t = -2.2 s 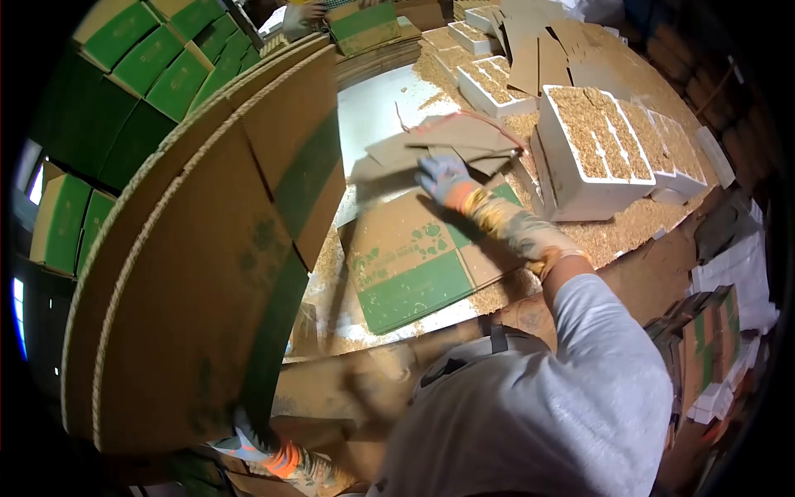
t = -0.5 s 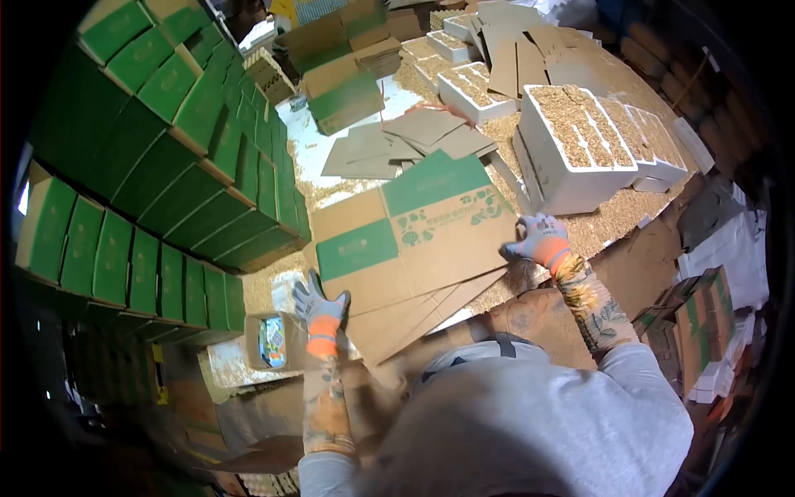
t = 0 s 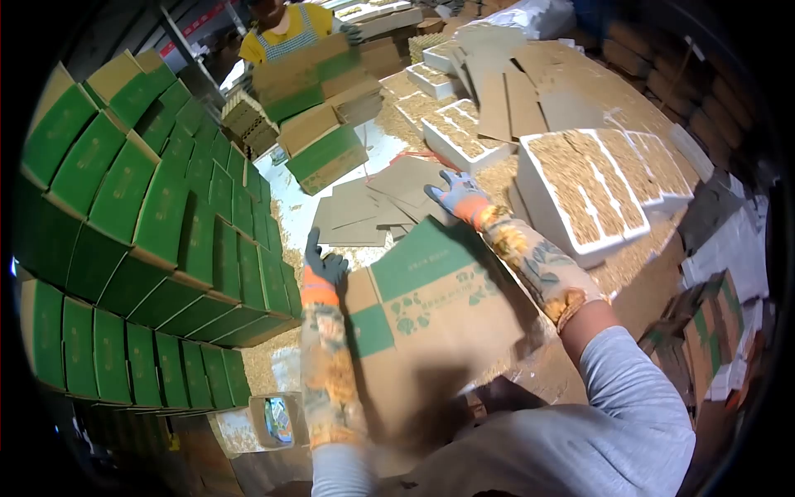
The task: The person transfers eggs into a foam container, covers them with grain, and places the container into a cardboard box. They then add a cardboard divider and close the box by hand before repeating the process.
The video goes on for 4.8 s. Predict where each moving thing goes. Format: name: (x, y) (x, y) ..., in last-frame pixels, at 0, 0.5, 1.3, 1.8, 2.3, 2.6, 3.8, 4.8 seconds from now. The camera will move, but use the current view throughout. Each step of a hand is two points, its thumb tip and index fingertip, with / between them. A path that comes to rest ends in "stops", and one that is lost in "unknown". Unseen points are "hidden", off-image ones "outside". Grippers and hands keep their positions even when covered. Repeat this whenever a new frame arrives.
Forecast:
green and brown cardboard box: (422, 317) (422, 317) (422, 317) (413, 315) (363, 316) (362, 309) (397, 310) (417, 401)
bunch of cardboard sheets: (385, 203) (386, 188) (571, 79) (546, 129) stops
white foam container with grain: (581, 189) (581, 189) (581, 189) (581, 189) (581, 189) (581, 189) (581, 189) (394, 324)
left hand: (337, 257)/(322, 235) (379, 201)/(380, 196) (538, 55)/(513, 17) (429, 426)/(421, 387) (290, 367)/(309, 350) (253, 364)/(236, 311) (335, 386)/(326, 364) (345, 323)/(327, 288)
right hand: (429, 193)/(447, 176) (409, 214)/(421, 184) (528, 100)/(573, 97) (480, 385)/(461, 365) (405, 329)/(354, 286) (469, 376)/(456, 357) (484, 355)/(481, 294) (485, 426)/(442, 420)

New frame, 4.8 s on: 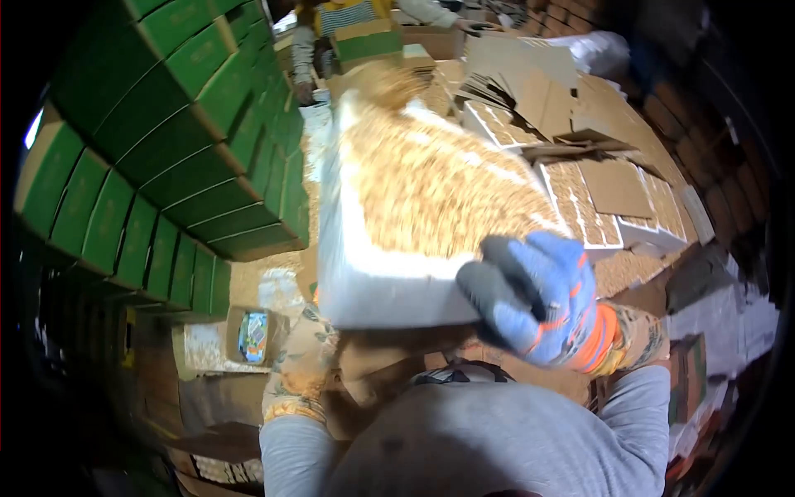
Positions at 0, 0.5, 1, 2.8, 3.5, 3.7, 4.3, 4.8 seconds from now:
green and brown cardboard box: (397, 344) (433, 266) (434, 246) (434, 246) (408, 189) (366, 148) (371, 157) (371, 157)
green and brown cardboard box: (418, 305) (418, 305) (418, 305) (418, 305) (418, 305) (418, 305) (423, 293) (394, 250)
white foam container with grain: (435, 211) (408, 226) (421, 257) hidden hidden hidden hidden hidden
cardboard divider sheet: hidden hidden hidden (423, 248) (406, 195) (370, 152) stops
left hand: (366, 233)/(359, 199) (356, 219)/(352, 220) (260, 333)/(252, 326) (326, 243)/(327, 222) (351, 211)/(342, 194) (372, 268)/(358, 246) (384, 334)/(398, 296) (341, 234)/(337, 191)
right hand: (502, 307)/(483, 261) (442, 280)/(403, 252) (453, 291)/(449, 260) (533, 213)/(522, 215) (458, 175)/(449, 161) (407, 148)/(408, 141) (473, 280)/(461, 259) (478, 286)/(482, 253)

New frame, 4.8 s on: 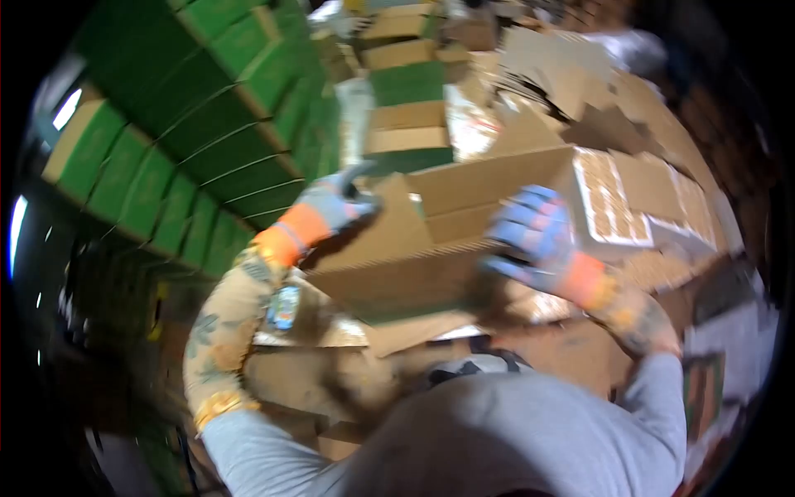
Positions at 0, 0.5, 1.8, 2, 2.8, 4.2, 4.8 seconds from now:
green and brown cardboard box: (429, 236) (435, 239) (463, 239) (459, 238) (419, 274) (467, 221) (464, 232)
white foam container with grain: (605, 199) (605, 199) (596, 202) (592, 205) (454, 245) (465, 223) hidden
cardboard divider sheet: (524, 134) (524, 134) (524, 134) (524, 134) (524, 134) (492, 84) (461, 220)
left hand: (373, 205)/(372, 166) (411, 239)/(378, 178) (388, 241)/(382, 197) (382, 234)/(376, 188) (375, 228)/(377, 214) (410, 224)/(414, 194) (381, 243)/(392, 229)
right hand: (501, 260)/(505, 227) (491, 228)/(477, 199) (574, 218)/(576, 192) (582, 245)/(583, 212) (513, 295)/(480, 243) (526, 107)/(518, 86) (521, 238)/(508, 216)

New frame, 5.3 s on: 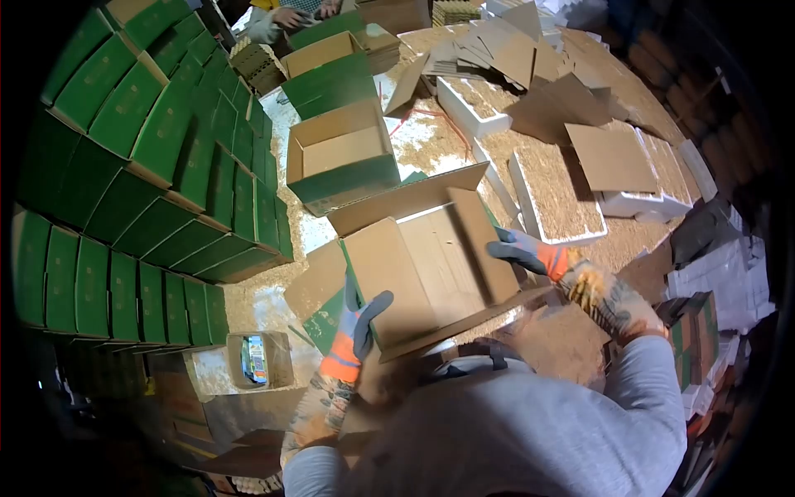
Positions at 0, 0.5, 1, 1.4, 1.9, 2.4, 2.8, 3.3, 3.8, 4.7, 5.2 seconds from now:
green and brown cardboard box: (429, 263) (420, 99) (339, 132) stops
green and brown cardboard box: (325, 298) (325, 298) (325, 298) (400, 288) (379, 283) (375, 267) (375, 271) (388, 263) (427, 254) (422, 256) (424, 281)
white foam container with grain: (556, 193) (556, 193) (556, 193) (556, 193) (556, 193) (556, 193) (556, 193) (556, 193) (566, 192) (544, 161) (391, 268)
cardboard divider sheet: (435, 263) (420, 100) (324, 137) (335, 129) stops
left hand: (389, 303)/(371, 264) (265, 180)/(256, 171) (330, 238)/(304, 217) (422, 379)/(418, 344) (290, 238)/(287, 225) (339, 309)/(336, 276) (319, 277)/(264, 244) (324, 314)/(311, 293) (356, 277)/(338, 225) (345, 268)/(330, 232) (330, 261)/(328, 247)
right hand: (487, 249)/(472, 230) (476, 123)/(464, 118) (392, 126)/(397, 119) (469, 338)/(442, 318) (393, 277)/(372, 215) (429, 339)/(377, 291) (406, 235)/(395, 207) (480, 286)/(475, 221) (512, 184)/(520, 178) (564, 238)/(575, 165) (462, 316)/(403, 272)

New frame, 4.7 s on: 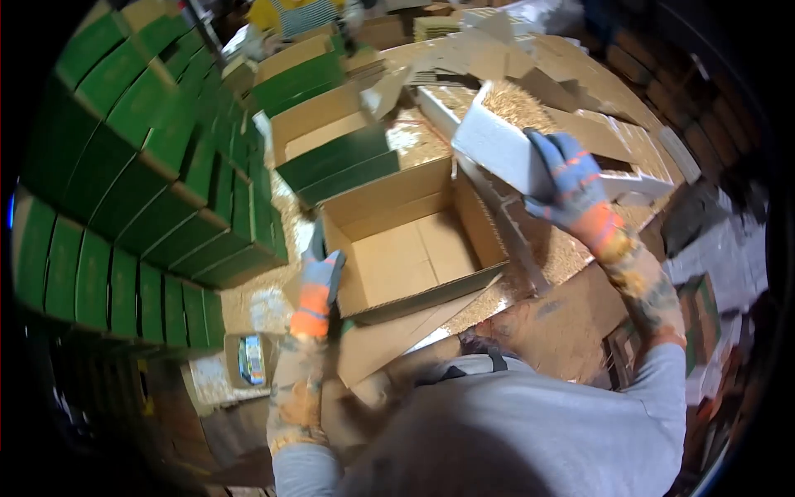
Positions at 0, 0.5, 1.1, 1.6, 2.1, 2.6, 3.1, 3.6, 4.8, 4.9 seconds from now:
green and brown cardboard box: (410, 242) (415, 265) (408, 237) (408, 237) (412, 235) (403, 233) (414, 232) (432, 138) (329, 106) (329, 106)
green and brown cardboard box: (385, 338) (385, 338) (385, 338) (385, 338) (385, 338) (385, 338) (385, 338) (385, 338) (402, 266) (389, 276)
white foam container with grain: (509, 137) (378, 238) (409, 243) (412, 243) (412, 243) hidden hidden hidden hidden hidden
cardboard divider sheet: hidden hidden hidden hidden (532, 107) (398, 229) (417, 234) (449, 137) (322, 100) (322, 100)
small colorful leaflet: hidden hidden (253, 355) (207, 359) (415, 230) hidden hidden hidden hidden hidden
left hand: (337, 254)/(323, 223) (323, 246)/(321, 236) (248, 364)/(237, 363) (219, 346)/(210, 341) (353, 247)/(318, 213) (332, 260)/(332, 238) (348, 252)/(360, 248) (324, 169)/(328, 141) (371, 341)/(371, 305) (324, 314)/(334, 292)
right hand: (536, 202)/(534, 131) (446, 274)/(387, 229) (441, 268)/(427, 237) (505, 93)/(504, 88) (552, 74)/(559, 68) (454, 247)/(433, 252) (487, 202)/(474, 200) (495, 141)/(475, 141) (461, 285)/(444, 264) (455, 242)/(438, 218)

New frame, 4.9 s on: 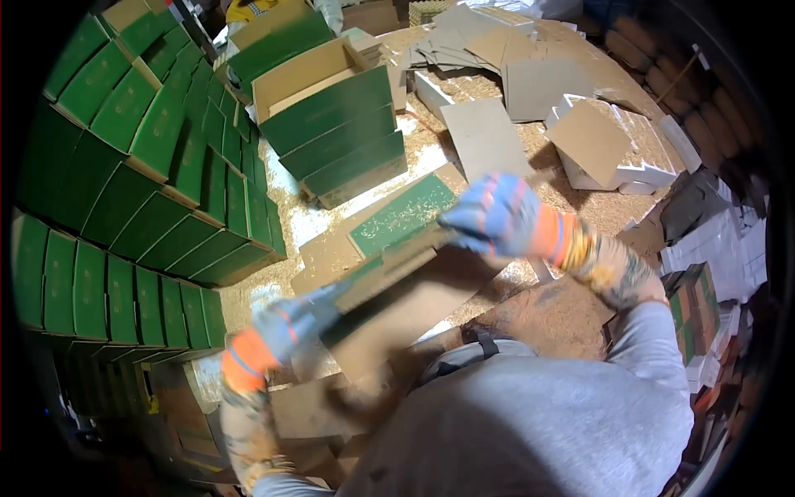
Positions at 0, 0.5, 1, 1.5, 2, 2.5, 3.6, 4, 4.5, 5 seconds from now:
green and brown cardboard box: (391, 273) (363, 220) (359, 237) (377, 251) (370, 241) (376, 241) (386, 241) (387, 291) (396, 246) (395, 234)
white foam container with grain: (593, 149) (593, 149) (593, 149) (593, 149) (593, 149) (593, 149) (588, 132) (377, 197) (368, 238) (393, 248)
cardboard divider sheet: (589, 142) (589, 142) (589, 142) (589, 142) (589, 142) (598, 137) (475, 117) stops
left hand: (326, 317)/(335, 293) (268, 224)/(265, 182) (291, 234)/(290, 219) (314, 240)/(309, 223) (331, 323)/(315, 298) (308, 254)/(289, 229) (317, 242)/(301, 216) (318, 234)/(305, 218) (309, 242)/(307, 239) (264, 351)/(250, 346)
right hand: (460, 240)/(443, 216) (416, 236)/(409, 203) (428, 236)/(403, 212) (414, 235)/(401, 193) (447, 260)/(448, 205) (565, 146)/(564, 132) (582, 159)/(586, 122) (481, 266)/(462, 173) (421, 273)/(392, 257) (436, 276)/(426, 258)

